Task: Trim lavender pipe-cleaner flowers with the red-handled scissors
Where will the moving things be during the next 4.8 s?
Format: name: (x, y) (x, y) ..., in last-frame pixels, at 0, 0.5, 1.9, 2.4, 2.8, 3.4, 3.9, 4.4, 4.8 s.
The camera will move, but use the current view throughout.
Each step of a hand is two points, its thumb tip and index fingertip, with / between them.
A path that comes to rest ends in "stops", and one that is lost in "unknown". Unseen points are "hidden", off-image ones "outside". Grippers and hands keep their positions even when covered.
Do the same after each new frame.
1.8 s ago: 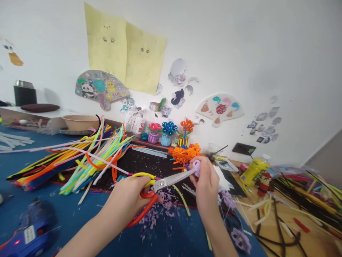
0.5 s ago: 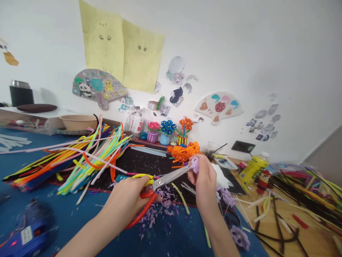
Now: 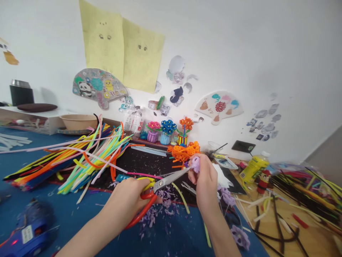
red and yellow handled scissors: (157, 186) (154, 180) (151, 175) (152, 175) (151, 175) (152, 172) (155, 180) (157, 185) (157, 185)
lavender pipe-cleaner flower: (196, 164) (198, 163) (198, 163) (196, 168) (196, 169) (197, 168) (200, 168) (202, 167) (203, 167)
left hand: (158, 196)/(141, 196) (154, 189)/(147, 186) (151, 184)/(145, 181) (149, 179)/(142, 174) (146, 177)/(140, 175) (146, 180)/(140, 178) (155, 189)/(145, 187) (155, 196)/(148, 194) (155, 196)/(148, 196)
right hand: (201, 155)/(192, 163) (205, 156)/(196, 157) (206, 155)/(193, 155) (199, 156)/(190, 168) (198, 158)/(190, 169) (199, 158)/(191, 169) (203, 156)/(193, 165) stops

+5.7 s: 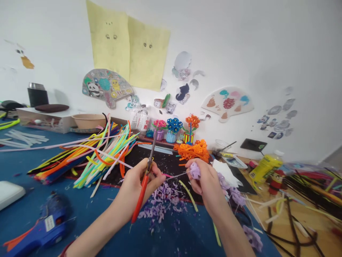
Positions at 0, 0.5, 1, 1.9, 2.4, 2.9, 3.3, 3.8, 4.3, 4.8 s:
red and yellow handled scissors: (148, 173) (145, 176) (140, 166) (158, 172) (159, 173) (158, 171) (157, 171) (159, 173) (159, 174) (156, 171)
lavender pipe-cleaner flower: (194, 171) (193, 168) (190, 165) (209, 159) stops
left hand: (166, 176)/(156, 176) (165, 177)/(157, 178) (159, 168)/(152, 177) (162, 177)/(149, 179) (162, 179)/(149, 181) (159, 178)/(149, 184) (159, 177)/(151, 175) (162, 179)/(150, 181) (161, 179)/(150, 183) (159, 178)/(148, 182)
right hand: (194, 161)/(187, 167) (195, 157)/(186, 156) (188, 162)/(185, 162) (215, 154)/(206, 154) (216, 154)/(208, 153) (218, 153)/(210, 153) (215, 153)/(207, 153) stops

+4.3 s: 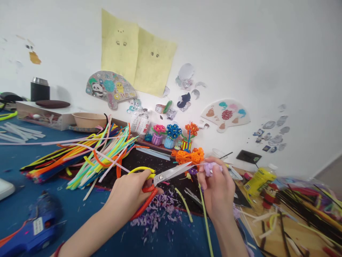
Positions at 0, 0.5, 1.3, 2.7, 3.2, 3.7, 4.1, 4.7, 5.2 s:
right hand: (215, 164)/(206, 162) (213, 163)/(206, 162) (203, 165)/(198, 157) (204, 166)/(200, 154) stops

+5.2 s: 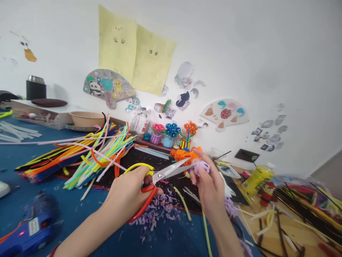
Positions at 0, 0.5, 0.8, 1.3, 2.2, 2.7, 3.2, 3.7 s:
lavender pipe-cleaner flower: (201, 168) (199, 168) (199, 169) (198, 168) (196, 167) (195, 168) (195, 168) (190, 166)
left hand: (157, 188)/(146, 185) (159, 186)/(146, 189) (158, 188)/(145, 190) (157, 188)/(144, 192) (156, 190)/(148, 191) (159, 192)/(146, 193) (160, 191)/(143, 195) (152, 184)/(146, 181)
right hand: (200, 166)/(196, 153) (198, 167)/(194, 152) (197, 167)/(194, 151) (196, 167)/(194, 151) (194, 167)/(190, 150) (193, 167)/(189, 151) (193, 168)/(189, 151) (188, 163)/(183, 153)

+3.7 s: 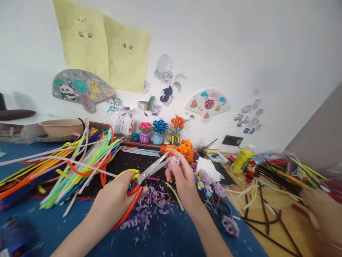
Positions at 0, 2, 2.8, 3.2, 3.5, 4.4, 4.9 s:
red and yellow handled scissors: (141, 178) (128, 175) (129, 170) (142, 180) (143, 182) (145, 184) (145, 184)
lavender pipe-cleaner flower: (174, 162) (165, 166) (175, 166) (179, 163) stops
left hand: (140, 186)/(135, 184) (142, 174)/(132, 189) (132, 174)/(123, 173) (132, 187)/(130, 186) (132, 188)/(130, 189) (143, 188)/(134, 193) (141, 190)/(133, 194)
right hand: (172, 159)/(167, 150) (166, 162)/(160, 161) (174, 158)/(174, 170) (180, 156)/(173, 162) (182, 156)/(174, 160) (182, 156)/(173, 157) (181, 156)/(173, 157)

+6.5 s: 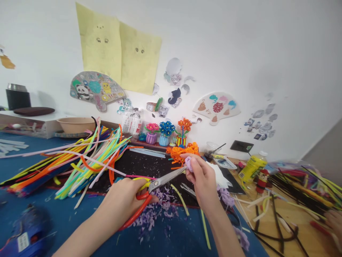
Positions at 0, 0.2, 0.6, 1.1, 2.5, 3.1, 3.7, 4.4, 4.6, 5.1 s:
red and yellow handled scissors: (153, 186) (153, 186) (152, 183) (150, 178) (135, 167) (128, 169) (152, 183) stops
lavender pipe-cleaner flower: (189, 164) (189, 163) (191, 165) (190, 169) (183, 174) (181, 167) (189, 168) stops
left hand: (154, 196)/(138, 202) (155, 195)/(138, 201) (152, 192)/(141, 197) (150, 182)/(141, 181) (141, 171)/(137, 176) (140, 168)/(135, 177) (140, 187)/(140, 185) (139, 189)/(139, 190) (143, 189)/(140, 190) (146, 189)/(139, 193)
right hand: (190, 158)/(182, 158) (191, 158)/(183, 158) (194, 155)/(192, 169) (190, 158)/(184, 165) (181, 165)/(176, 172) (182, 160)/(175, 162) (189, 157)/(186, 172) (193, 157)/(184, 166) (193, 157)/(184, 167) (194, 157)/(186, 168)

